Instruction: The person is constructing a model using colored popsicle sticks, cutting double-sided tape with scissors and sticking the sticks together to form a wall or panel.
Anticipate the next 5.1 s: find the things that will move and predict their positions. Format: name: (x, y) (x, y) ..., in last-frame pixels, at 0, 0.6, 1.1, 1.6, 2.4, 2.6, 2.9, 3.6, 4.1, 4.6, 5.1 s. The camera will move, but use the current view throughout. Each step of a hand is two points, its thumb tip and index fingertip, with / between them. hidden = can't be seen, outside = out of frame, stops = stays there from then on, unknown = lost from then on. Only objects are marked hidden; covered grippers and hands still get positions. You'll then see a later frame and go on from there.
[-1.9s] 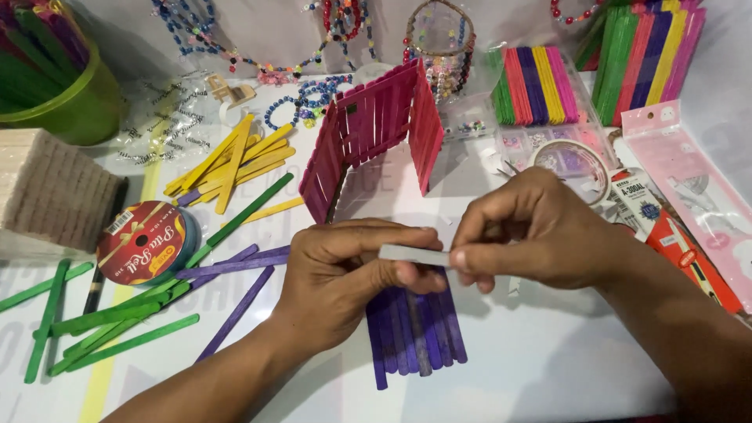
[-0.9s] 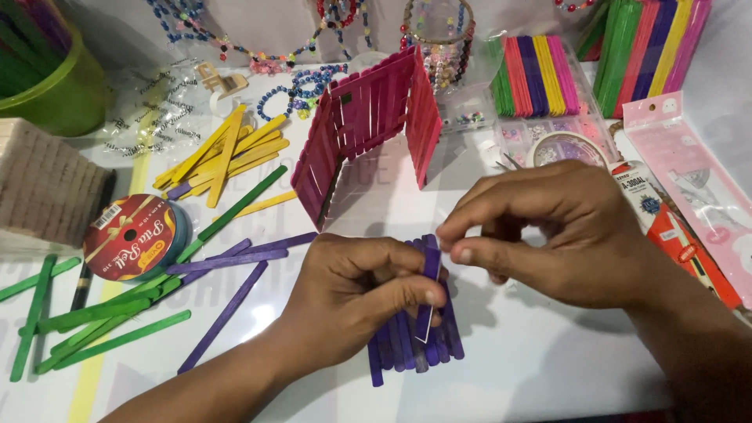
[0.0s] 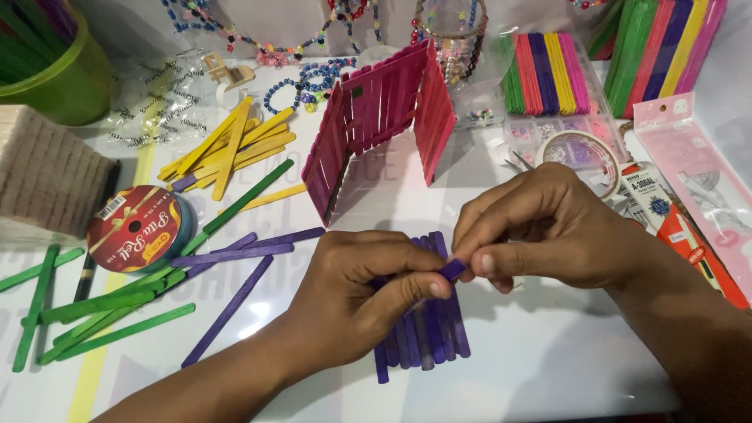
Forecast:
trimmed purple popsicle stick with tape: (439, 282) (453, 284) (436, 271) (451, 260) (483, 239) (482, 239) (483, 247) (478, 255) (484, 236) (487, 240) (470, 260)
left hand: (449, 284)/(452, 283) (448, 281)/(454, 279) (440, 276)/(442, 272) (442, 272)/(465, 283) (429, 260)/(438, 245) (428, 262)/(443, 236) (429, 269)/(453, 257) (427, 266)/(425, 260) (424, 259)/(437, 235) (425, 258)/(434, 251) (409, 264)/(411, 267)
right hand: (471, 274)/(453, 266) (464, 284)/(459, 283) (461, 270)/(455, 259) (470, 224)/(480, 227) (450, 244)/(450, 236) (456, 246)/(456, 241) (456, 257)/(458, 254) (433, 257)/(453, 260) (450, 239)/(461, 242) (449, 246)/(461, 244) (432, 259)/(452, 262)

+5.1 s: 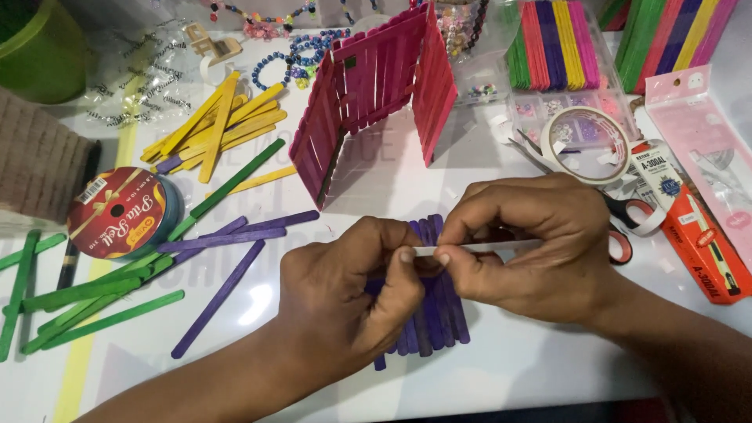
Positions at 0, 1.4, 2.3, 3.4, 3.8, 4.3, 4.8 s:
trimmed purple popsicle stick with tape: (472, 248) (469, 260) (436, 251) (449, 259) (436, 295) stops
left hand: (406, 253)/(409, 256) (393, 261)/(377, 286) (428, 253)/(436, 233) (438, 275)/(447, 248) (440, 272)/(454, 255) (441, 268)/(445, 245) (441, 269)/(441, 245)
right hand: (430, 247)/(453, 250) (418, 260)/(435, 261) (435, 238)/(460, 224) (436, 264)/(462, 247) (436, 274)/(460, 249) (439, 242)/(462, 243) (435, 240)/(466, 241)

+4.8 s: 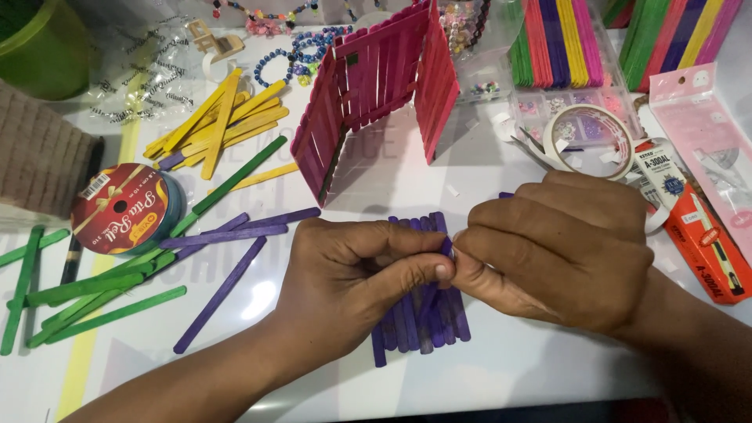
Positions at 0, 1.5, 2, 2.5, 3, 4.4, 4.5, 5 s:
trimmed purple popsicle stick with tape: (437, 288) (449, 256) (452, 251) (450, 248) (442, 235) (442, 293) (434, 307) (473, 299)
left hand: (444, 267)/(444, 243) (431, 275)/(437, 250) (430, 268)/(440, 242) (436, 271)/(437, 244) (433, 254)/(439, 230) (448, 283)/(454, 275) (449, 286)/(459, 283) (464, 309)/(476, 295)
right hand: (438, 238)/(469, 239) (452, 264)/(460, 262) (455, 252)/(465, 256) (450, 244)/(466, 256) (452, 232)/(449, 235) (452, 264)/(469, 255) (450, 265)/(473, 261) (453, 249)/(468, 269)

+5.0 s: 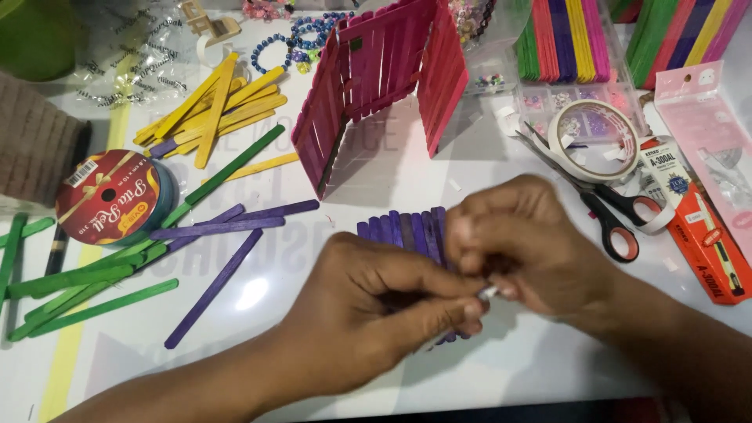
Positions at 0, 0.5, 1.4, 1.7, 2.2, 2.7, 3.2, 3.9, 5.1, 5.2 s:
trimmed purple popsicle stick with tape: (479, 298) (437, 280) (437, 274) (450, 241) (465, 262) (433, 206) (444, 224) (450, 230) (454, 202) (454, 198)
left hand: (471, 309)/(483, 294) (444, 262)/(451, 245) (441, 256)/(448, 236) (444, 258)/(449, 238) (458, 274)/(468, 264) (431, 223)/(422, 199) (430, 232)/(430, 218) (436, 241)/(440, 226) (430, 231)/(436, 220) (433, 235)/(438, 224)
right hand: (459, 247)/(474, 268) (472, 230)/(451, 220) (450, 239)/(464, 227) (456, 240)/(464, 228) (464, 254)/(484, 253) (478, 197)/(469, 195) (449, 231)/(450, 226) (453, 230)/(459, 236) (441, 225)/(446, 219) (442, 225)/(451, 225)

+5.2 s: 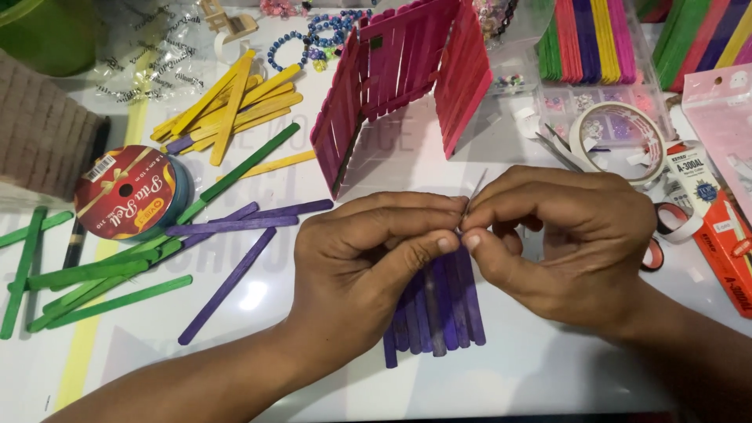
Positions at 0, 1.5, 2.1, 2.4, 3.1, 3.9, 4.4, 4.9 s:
trimmed purple popsicle stick with tape: (474, 199) (442, 186) (435, 202) (436, 209) (434, 221) (444, 192) (460, 183) (485, 251)
white tape backing strip: hidden hidden hidden hidden hidden hidden (459, 181) (555, 171)
left hand: (452, 236)/(457, 225) (457, 256)/(459, 241) (455, 253)/(456, 222) (458, 256)/(457, 229) (453, 254)/(459, 246) (463, 274)/(471, 238) (464, 252)/(455, 240) (459, 292)/(452, 294)
right hand: (460, 226)/(470, 226) (464, 241)/(475, 250) (468, 251)/(471, 255) (468, 257)/(471, 253) (476, 257)/(485, 265) (473, 254)/(481, 262) (477, 239)/(484, 253) (583, 136)/(578, 133)

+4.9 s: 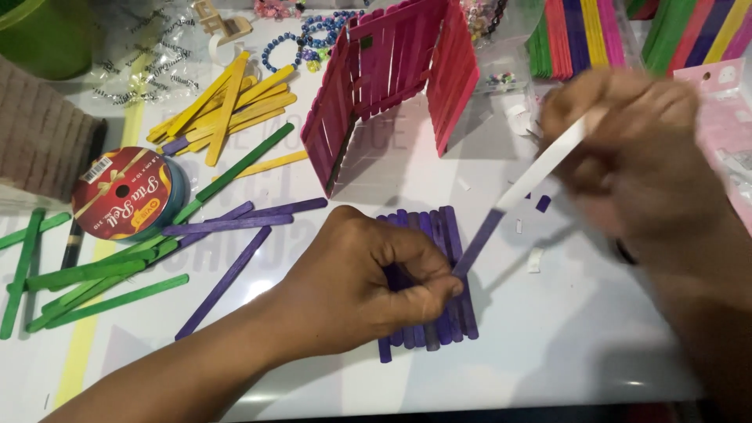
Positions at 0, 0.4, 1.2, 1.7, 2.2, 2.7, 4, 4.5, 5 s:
trimmed purple popsicle stick with tape: (477, 244) (468, 210) (487, 248) (502, 174) (437, 196) (410, 214) (436, 201) (419, 228) (416, 227)
white tape backing strip: (544, 165) (561, 149) (485, 184) (485, 184) (485, 184) hidden hidden hidden hidden
left hand: (451, 285)/(446, 287) (441, 261)/(442, 243) (441, 288)/(442, 294) (455, 286)/(384, 275) (394, 395)/(349, 254) (385, 368)/(343, 262) (382, 356)/(362, 243) (387, 296)/(353, 219) (381, 278)/(356, 213)
right hand: (571, 130)/(566, 128) (575, 152)/(560, 142) (534, 214)/(535, 197) (555, 168)/(559, 169) (491, 200)/(488, 208) (456, 209)/(461, 223) (484, 201)/(487, 217) (484, 229)/(480, 246) (478, 228)/(478, 248)

